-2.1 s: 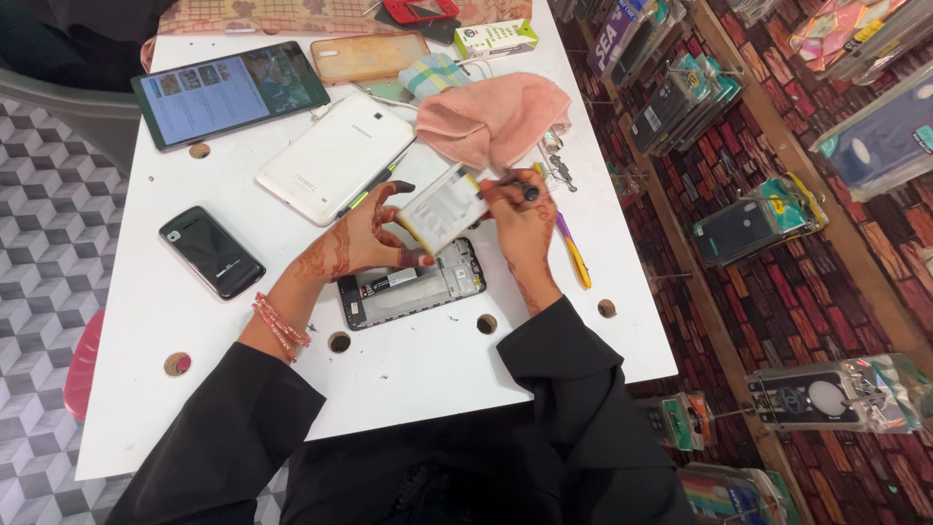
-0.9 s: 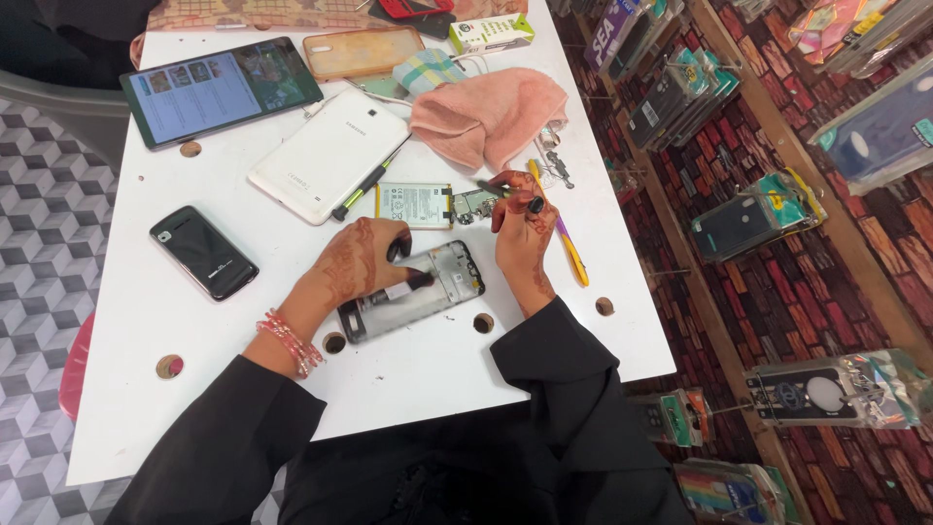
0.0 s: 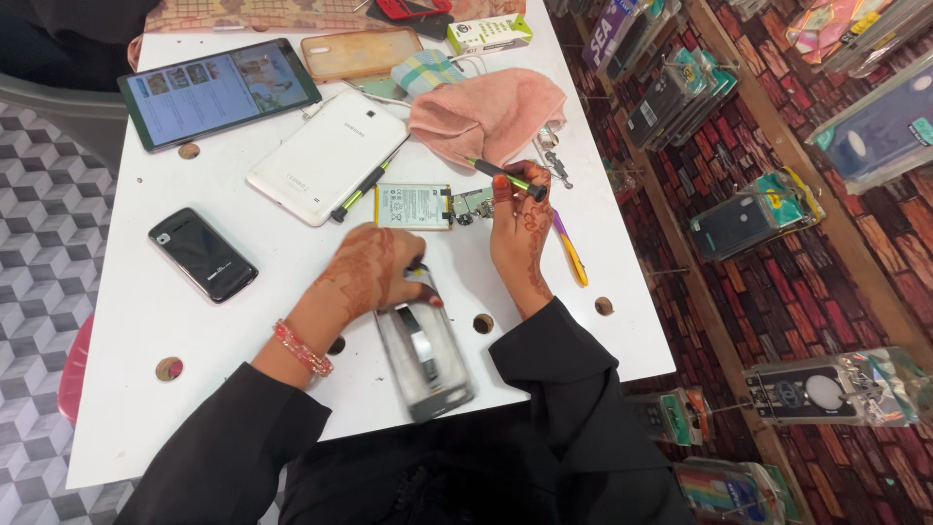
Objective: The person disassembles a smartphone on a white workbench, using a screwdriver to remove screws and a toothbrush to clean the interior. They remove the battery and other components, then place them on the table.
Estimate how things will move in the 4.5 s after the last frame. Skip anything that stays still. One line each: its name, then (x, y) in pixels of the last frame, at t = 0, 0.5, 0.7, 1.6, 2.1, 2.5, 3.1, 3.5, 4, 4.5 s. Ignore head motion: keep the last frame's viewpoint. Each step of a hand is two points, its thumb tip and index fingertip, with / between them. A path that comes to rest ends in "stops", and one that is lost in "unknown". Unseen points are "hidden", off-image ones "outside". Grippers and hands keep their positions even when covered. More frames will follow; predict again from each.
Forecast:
opened smartphone frame: (421, 343) (404, 260) (402, 259) (401, 260) (399, 266) (399, 269) (395, 272) stops
black and green screwdriver: (507, 176) (513, 171) (505, 173) (483, 187) (470, 188) (468, 192) (468, 191) (465, 193) stops
black phone speaker module: (439, 401) (463, 247) (461, 247) (460, 247) (459, 254) (459, 256) (456, 261) stops
left hand: (432, 301)/(405, 269) (374, 229)/(351, 208) (421, 248)/(415, 208) (441, 287)/(439, 249) (436, 298)/(437, 254) (433, 297)/(441, 249) (430, 305)/(438, 256) stops
right hand: (498, 176)/(509, 175) (514, 176)/(548, 155) (507, 183)/(539, 148) (493, 190)/(505, 155) (472, 197)/(481, 159) (464, 201)/(478, 163) (476, 199)/(484, 156) (471, 199)/(480, 161) (471, 209)/(488, 150) (456, 210)/(475, 159)

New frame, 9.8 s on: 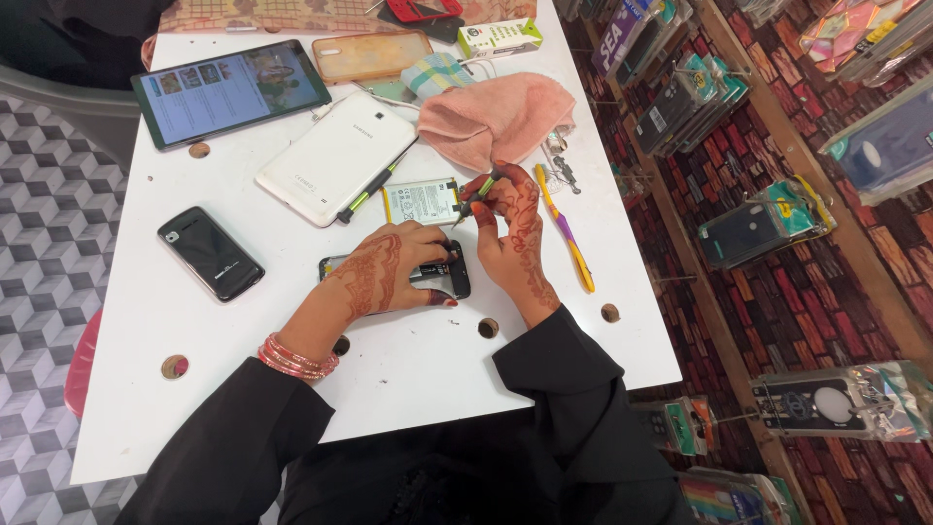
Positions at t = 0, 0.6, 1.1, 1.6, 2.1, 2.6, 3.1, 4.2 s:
opened smartphone frame: (395, 279) (392, 279) (388, 278) (389, 277) (387, 275) (385, 276) (380, 274) (377, 273)
black and green screwdriver: (475, 200) (490, 199) (489, 209) (498, 198) (490, 210) (488, 209) (489, 208) (451, 219)
black phone speaker module: (458, 271) (455, 271) (450, 268) (452, 268) (448, 266) (447, 267) (443, 263) (440, 263)
left hand: (447, 307)/(447, 264) (444, 311)/(446, 264) (434, 310)/(425, 261) (440, 307)/(435, 246) (437, 306)/(432, 257) (437, 306)/(435, 250) (432, 301)/(431, 256) (430, 302)/(431, 263)
right hand: (475, 205)/(498, 166) (488, 203)/(515, 166) (487, 210)/(510, 172) (495, 199)/(524, 164) (486, 208)/(513, 167) (486, 206)/(511, 166) (487, 205)/(516, 163) (443, 238)/(448, 200)

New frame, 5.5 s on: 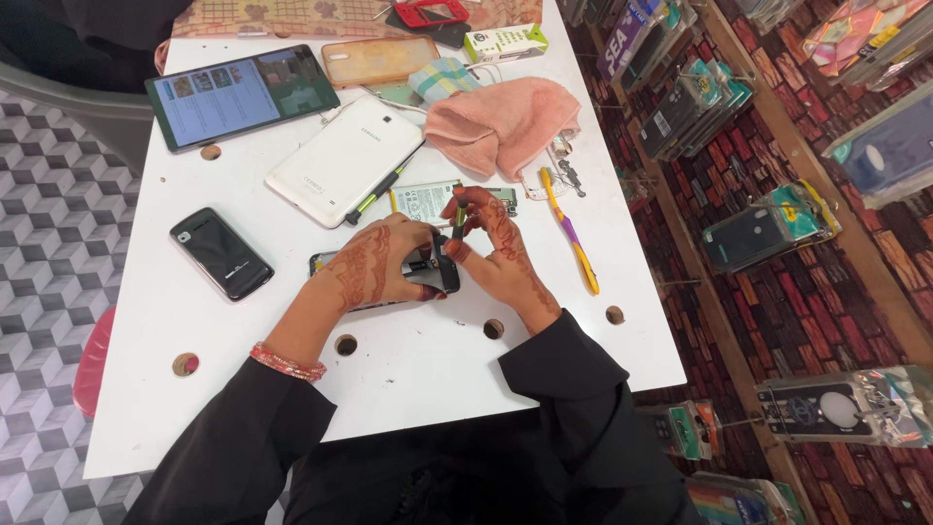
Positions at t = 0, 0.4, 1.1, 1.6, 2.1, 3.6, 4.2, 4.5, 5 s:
left hand: (437, 301)/(430, 253) (438, 302)/(428, 242) (426, 268)/(421, 255) (427, 269)/(423, 256) (402, 273)/(425, 272) (403, 275)/(418, 283) (412, 271)/(428, 253) (415, 281)/(426, 251) (418, 281)/(426, 254)
right hand: (445, 247)/(455, 199) (464, 234)/(466, 192) (453, 237)/(462, 200) (458, 231)/(465, 199) (461, 229)/(468, 194) (463, 229)/(469, 192) (449, 242)/(457, 210) (473, 233)/(471, 196) (477, 246)/(478, 199)

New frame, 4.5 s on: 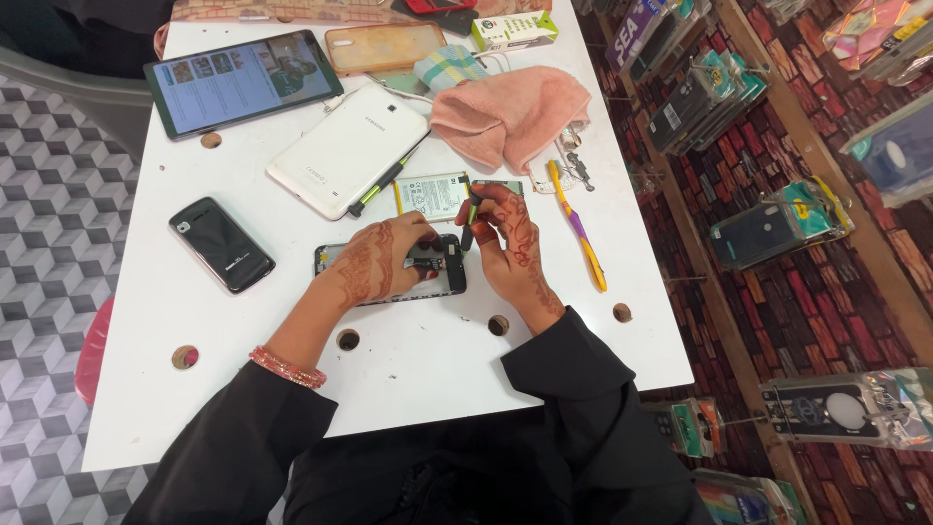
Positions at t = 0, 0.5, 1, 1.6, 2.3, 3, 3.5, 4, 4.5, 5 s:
black and green screwdriver: (471, 222) (471, 225) (483, 233) (479, 232) (480, 233) (482, 231) (481, 235) (512, 217) (509, 217) (517, 218)
left hand: (418, 274)/(430, 244) (422, 275)/(430, 247) (462, 305)/(457, 256) (458, 280)/(452, 259) (436, 265)/(454, 259) (430, 272)/(452, 260) (440, 274)/(456, 259) (449, 268)/(455, 261) (452, 266)/(452, 256) (450, 259)/(452, 247)
right hand: (478, 227)/(477, 189) (482, 240)/(484, 192) (483, 251)/(501, 209) (485, 244)/(493, 208) (486, 243)/(492, 203) (475, 246)/(491, 210) (481, 244)/(483, 212) (521, 231)/(548, 195) (515, 232)/(536, 196) (524, 228)/(545, 189)

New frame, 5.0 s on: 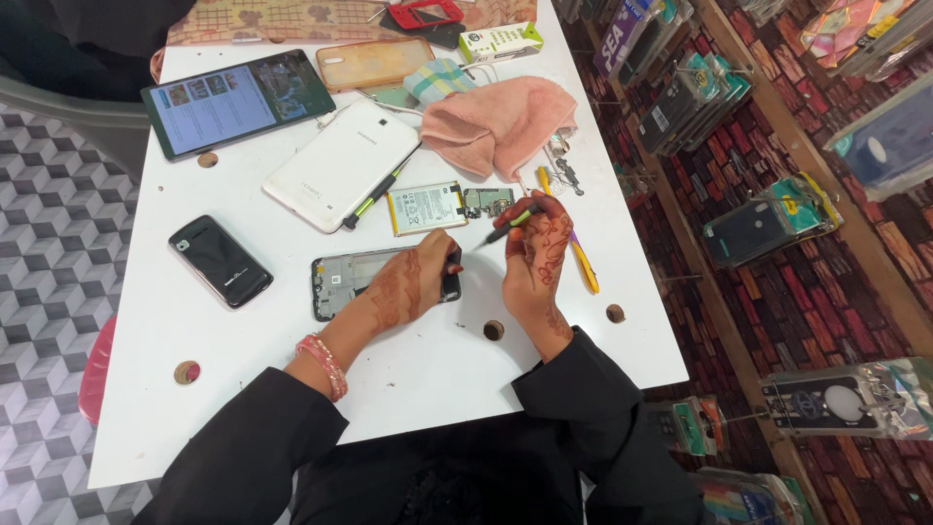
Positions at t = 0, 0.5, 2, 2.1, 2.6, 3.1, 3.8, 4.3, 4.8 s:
black and green screwdriver: (509, 226) (483, 229) (487, 250) (495, 240) (483, 256) (480, 241) (475, 252) (465, 258) (481, 242)
black phone speaker module: (450, 279) (441, 236) (439, 235) (441, 238) (438, 247) (430, 282) (431, 286) (432, 288) (445, 264)
left hand: (445, 268)/(447, 256) (434, 231)/(437, 239) (408, 241)/(419, 223) (410, 238)/(419, 222) (411, 243)/(423, 224) (432, 236)/(433, 227) (419, 296)/(401, 284) (428, 304)/(407, 295) (434, 261)/(432, 259)
right hand: (516, 236)/(534, 197) (462, 241)/(478, 200) (466, 245)/(468, 223) (475, 235)/(482, 213) (455, 256)/(460, 232) (460, 241)/(463, 214) (451, 259)/(458, 230) (446, 268)/(448, 244) (460, 245)/(471, 220)

